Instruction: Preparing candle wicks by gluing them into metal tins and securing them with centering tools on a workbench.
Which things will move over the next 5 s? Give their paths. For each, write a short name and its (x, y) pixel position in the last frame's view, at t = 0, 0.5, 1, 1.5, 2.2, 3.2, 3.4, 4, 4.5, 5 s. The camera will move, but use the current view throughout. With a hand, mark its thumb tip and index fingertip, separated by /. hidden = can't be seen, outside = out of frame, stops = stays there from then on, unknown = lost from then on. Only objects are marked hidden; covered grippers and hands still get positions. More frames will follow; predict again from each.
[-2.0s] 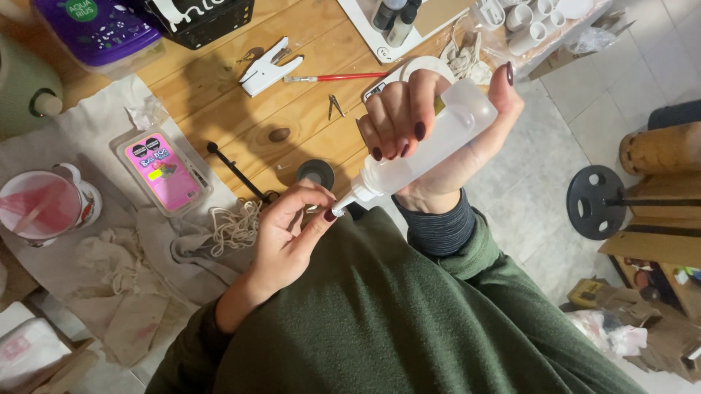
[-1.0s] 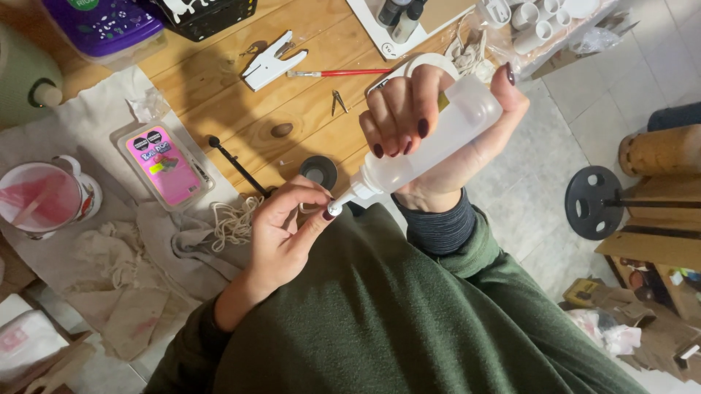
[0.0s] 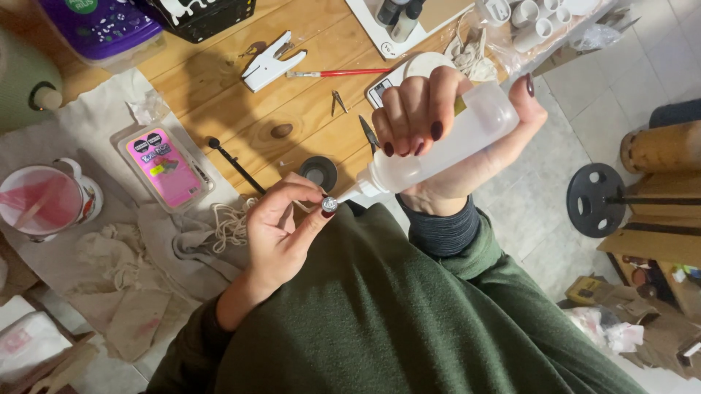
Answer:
translucent glue bottle: (438, 143) (440, 142) (449, 151) (443, 114) (307, 95) (301, 97) stops
candle wick with metal tab: (326, 205) (328, 205) (332, 202) (323, 193) (266, 201) (300, 159) (312, 160) (328, 164) (342, 167) (327, 179)
left hand: (329, 209)/(321, 200) (331, 208)/(323, 198) (334, 206)/(326, 197) (323, 198)/(319, 190) (242, 191)/(245, 182) (283, 146)/(288, 145) (295, 157)/(299, 154) (341, 177)/(343, 167) (331, 169)/(327, 158) (321, 206)/(299, 162)
right hand: (540, 83)/(446, 144) (550, 87)/(445, 144) (579, 121)/(447, 146) (527, 93)/(444, 97) (311, 111)/(309, 90) (309, 167)/(309, 156) (324, 165)/(326, 157) (350, 180)/(355, 171) (345, 166)/(342, 160) (330, 175)/(322, 170)

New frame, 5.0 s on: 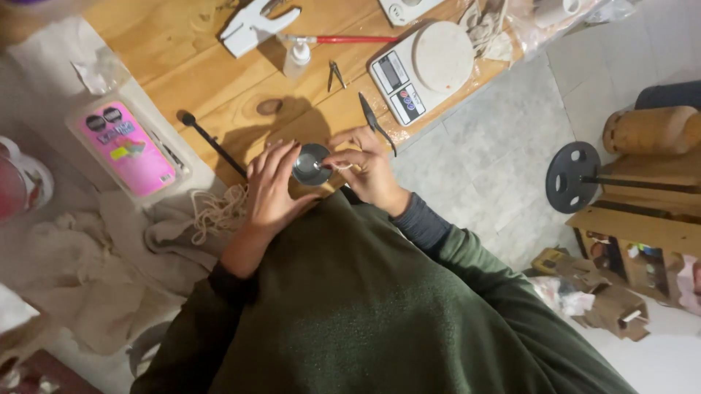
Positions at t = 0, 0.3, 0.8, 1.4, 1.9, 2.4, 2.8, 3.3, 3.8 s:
candle wick with metal tab: (329, 166) (322, 165) (319, 162) (319, 162) (316, 161) (304, 144) stops
black needle-nose pliers: (375, 123) (375, 123) (375, 123) (375, 123) (375, 123) (375, 123) (373, 122) (329, 165) (307, 166)
left hand: (319, 195)/(297, 145) (319, 187)/(298, 142) (322, 187)/(300, 143) (321, 186)/(300, 144) (322, 186)/(300, 144) (320, 182)/(296, 146) (325, 180)/(284, 145) (348, 219)/(343, 200) (309, 203)/(306, 188)
right hand: (334, 165)/(325, 160) (319, 165)/(313, 159) (317, 166)/(312, 156) (318, 166)/(311, 157) (316, 167)/(311, 156) (391, 140)/(395, 133) (394, 140)/(393, 135) (362, 181)/(361, 173) (332, 176)/(325, 164)

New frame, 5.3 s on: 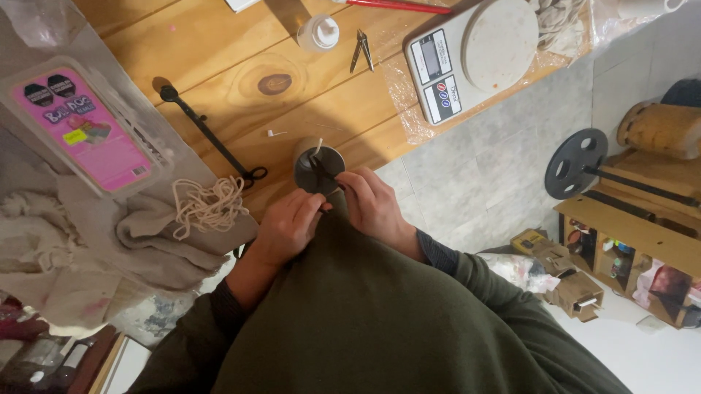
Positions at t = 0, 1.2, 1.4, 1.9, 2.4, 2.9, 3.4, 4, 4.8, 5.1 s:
translucent glue bottle: (319, 33) (319, 33) (319, 33) (319, 33) (319, 33) (319, 33) (319, 33) (319, 33) (349, 174) (377, 191)
candle wick with metal tab: (318, 149) (318, 149) (318, 149) (318, 149) (318, 149) (330, 152) outside outside stops
grey metal tin: (319, 170) (319, 170) (319, 170) (319, 170) (319, 170) (331, 176) outside outside stops
black needle-nose pliers: (328, 182) (354, 206) (402, 199) (411, 111) (407, 103) (412, 130) stops
left hand: (326, 209)/(321, 200) (343, 246)/(350, 239) (371, 252)/(381, 243) (285, 224)/(294, 215) (277, 209)/(280, 200) (286, 210)/(287, 206) (273, 187)/(275, 179) (265, 189)/(264, 183) (271, 174)/(275, 162) (265, 149)/(274, 138)
right hand: (346, 186)/(340, 176) (388, 252)/(370, 206) (405, 208)/(391, 189) (410, 128)/(424, 119) (405, 116)/(414, 104) (324, 198)/(342, 144) outside outside (355, 192)/(338, 160) (375, 204)/(362, 178)

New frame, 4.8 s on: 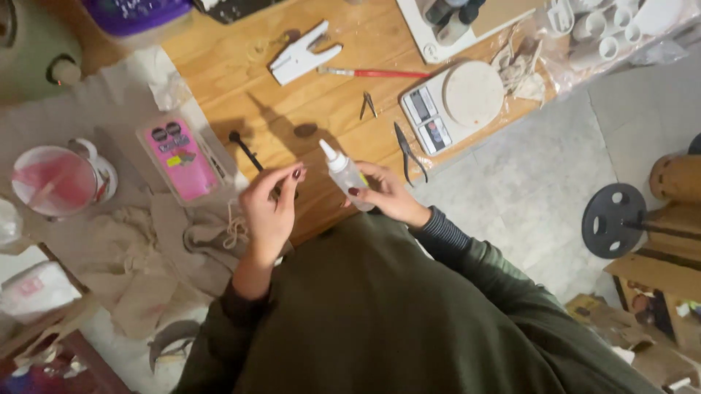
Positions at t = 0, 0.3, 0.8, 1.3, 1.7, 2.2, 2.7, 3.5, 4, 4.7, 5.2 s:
translucent glue bottle: (348, 178) (371, 193) (381, 206) (378, 211) (380, 213) (350, 220) (261, 150) (255, 141) stops
small glue bottle cap: (300, 172) (300, 174) (317, 169) (329, 196) (337, 205) (352, 205) (278, 147) (289, 152) (289, 152) (289, 152) hidden
left hand: (292, 175)/(295, 166) (293, 173)/(299, 164) (307, 173)/(308, 167) (311, 190)/(314, 184) (316, 195)/(319, 188) (354, 248)/(356, 191) (282, 163)/(272, 146) (279, 174)/(251, 146) (294, 206)/(289, 203) (325, 221)/(312, 210) (234, 83)/(225, 59)
right hand: (354, 193)/(341, 172) (371, 205)/(361, 188) (380, 223)/(377, 198) (376, 232)/(375, 194) (383, 234)/(383, 195) (373, 231)/(355, 212) (361, 314)/(356, 298) (420, 336)/(408, 323) (548, 338)/(534, 330) (462, 138)/(457, 136) (471, 134)/(470, 136)

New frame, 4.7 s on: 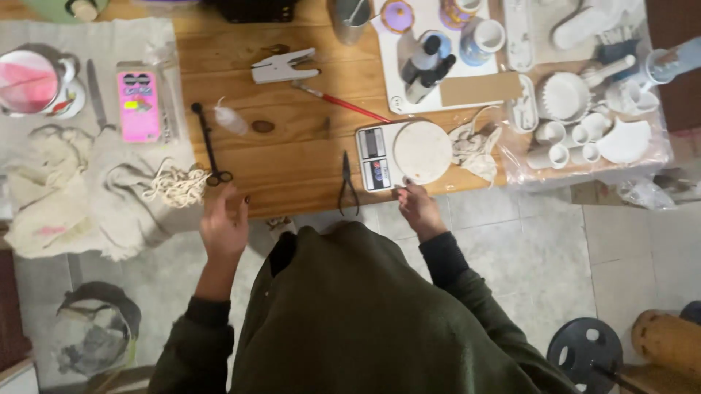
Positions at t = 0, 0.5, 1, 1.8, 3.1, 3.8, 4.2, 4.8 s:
white digital kitchen scale: (403, 155) (403, 154) (366, 96) (221, 61) (231, 66) stops
white plier stapler: (283, 68) (283, 68) (252, 41) (31, 113) (314, 76) (312, 84) stops
red paintbrush: (344, 105) (344, 105) (344, 105) (344, 105) (369, 112) (370, 133) (254, 176) (94, 141)
left hand: (242, 201)/(234, 186) (215, 61)/(214, 41) (239, 63)/(241, 29) (46, 152)/outside (296, 89)/(289, 59) (303, 115)/(303, 109) (264, 173)/(278, 163) (120, 138)/(114, 149)
right hand: (410, 186)/(407, 184) (414, 182)/(414, 184) (374, 142)/(383, 138) (243, 60)/(248, 61) (372, 125)/(374, 123) (368, 143)/(366, 140) (276, 181)/(271, 173) (281, 165)/(284, 163)

